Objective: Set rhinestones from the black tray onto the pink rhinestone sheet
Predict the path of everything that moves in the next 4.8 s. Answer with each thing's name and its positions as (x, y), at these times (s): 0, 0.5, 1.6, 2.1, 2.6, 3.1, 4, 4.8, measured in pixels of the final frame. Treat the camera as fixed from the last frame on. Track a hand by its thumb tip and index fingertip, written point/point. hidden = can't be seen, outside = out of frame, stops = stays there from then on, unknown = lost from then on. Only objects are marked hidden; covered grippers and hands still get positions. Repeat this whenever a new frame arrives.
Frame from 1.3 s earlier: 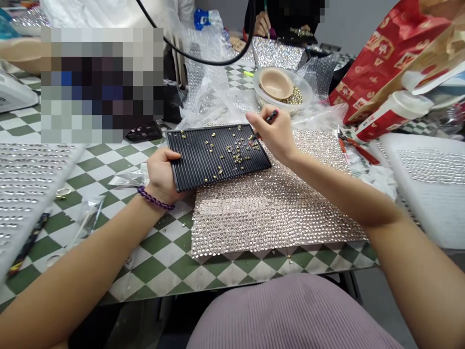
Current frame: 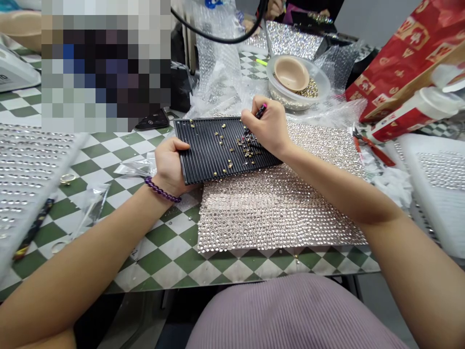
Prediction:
black and pink picker pen: (256, 119) (253, 121) (252, 120) (257, 117) (337, 155) (339, 190) (335, 192) (357, 172)
right hand: (244, 113)/(259, 120) (242, 116)/(256, 123) (243, 118)/(254, 122) (244, 114)/(259, 119) (310, 145)/(336, 163) (316, 179)/(337, 197) (312, 183)/(332, 200) (335, 157)/(352, 180)

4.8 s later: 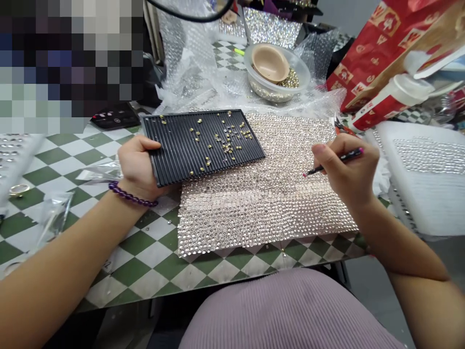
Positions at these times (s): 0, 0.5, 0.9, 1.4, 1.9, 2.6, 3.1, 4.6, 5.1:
black and pink picker pen: (333, 162) (230, 110) (225, 113) (224, 116) (225, 116) (228, 116) (229, 121) (317, 178) (319, 181)
left hand: (164, 144)/(175, 124) (163, 142)/(176, 129) (165, 142)/(184, 130) (165, 142)/(186, 129) (165, 142)/(184, 131) (164, 144)/(179, 131) (165, 143)/(179, 130) (169, 150)/(185, 127) (170, 150)/(179, 128)
right hand: (311, 148)/(329, 171) (207, 110)/(230, 112) (205, 115)/(225, 115) (204, 118)/(225, 117) (204, 120)/(224, 120) (204, 115)/(230, 117) (208, 117)/(232, 121) (298, 169)/(316, 184) (299, 172)/(319, 187)

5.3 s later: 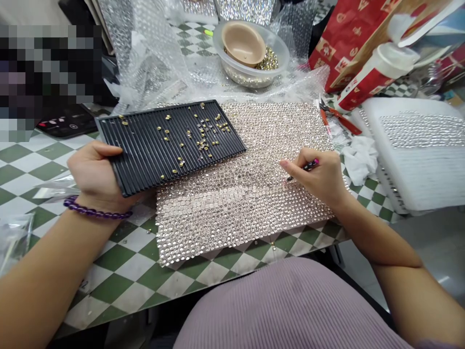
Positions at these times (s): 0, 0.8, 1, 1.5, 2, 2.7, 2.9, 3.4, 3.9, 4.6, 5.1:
black and pink picker pen: (302, 171) (301, 164) (302, 164) (307, 163) (229, 97) (220, 99) (253, 98) (250, 173) (255, 137) (207, 119) (236, 129)
left hand: (130, 154)/(142, 129) (126, 153)/(137, 131) (126, 154)/(136, 133) (125, 151)/(138, 127) (121, 148)/(136, 127) (121, 147)/(132, 129) (121, 148)/(131, 128) (122, 148)/(125, 129) (122, 147)/(135, 128) (123, 147)/(143, 128) (120, 147)/(130, 128)
right hand: (281, 163)/(302, 176) (281, 157)/(301, 171) (281, 156)/(301, 171) (287, 153)/(306, 169) (197, 74)/(228, 101) (202, 88)/(217, 96) (225, 86)/(254, 102) (230, 169)/(249, 180) (227, 128)/(253, 141) (194, 111)/(209, 118) (207, 111)/(239, 125)

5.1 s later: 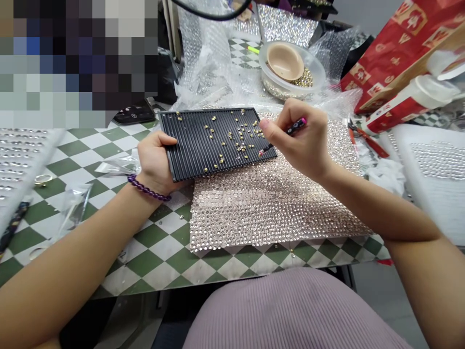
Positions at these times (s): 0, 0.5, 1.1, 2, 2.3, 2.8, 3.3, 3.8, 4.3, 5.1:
black and pink picker pen: (283, 137) (264, 128) (293, 180) (282, 134) (255, 127) (269, 136) (288, 183) (297, 150) (256, 123) (253, 125)
right hand: (261, 119)/(287, 134) (249, 119)/(267, 129) (273, 175)/(292, 187) (263, 123)/(284, 136) (239, 120)/(256, 127) (244, 126)/(270, 139) (269, 178)/(287, 189) (273, 142)/(297, 155) (234, 117)/(257, 127) (236, 119)/(254, 128)

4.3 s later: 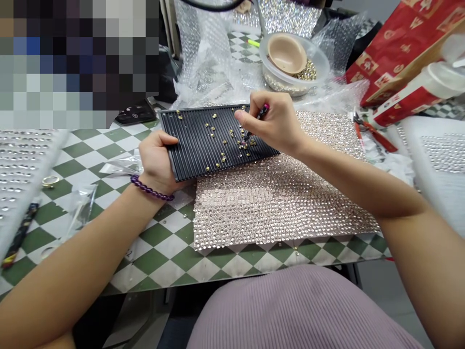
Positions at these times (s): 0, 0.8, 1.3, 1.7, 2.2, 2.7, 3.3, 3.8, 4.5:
black and pink picker pen: (257, 119) (254, 121) (255, 121) (271, 130) (290, 183) (288, 185) (293, 182) (287, 183) (287, 188)
right hand: (235, 114)/(258, 124) (237, 116)/(256, 125) (239, 117)/(256, 125) (249, 117)/(278, 132) (272, 177)/(291, 190) (270, 180)/(289, 192) (270, 179)/(289, 191) (266, 183)/(285, 193) (266, 185)/(286, 195)

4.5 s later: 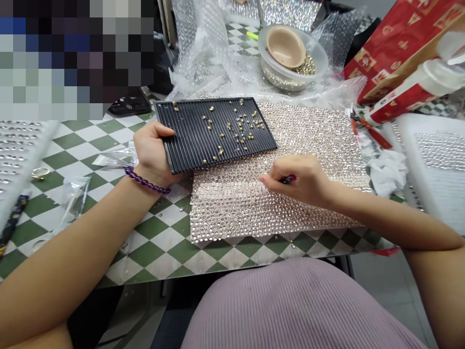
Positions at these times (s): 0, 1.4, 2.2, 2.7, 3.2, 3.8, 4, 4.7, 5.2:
black and pink picker pen: (283, 181) (253, 111) (257, 110) (257, 111) (282, 179) (290, 133) (267, 110) (258, 97) (279, 173)
right hand: (263, 178)/(283, 188) (239, 103)/(256, 110) (239, 100)/(261, 110) (241, 99)/(262, 110) (264, 176)/(287, 187) (267, 118)/(296, 136) (243, 96)/(272, 110) (245, 86)/(266, 95) (259, 171)/(284, 179)

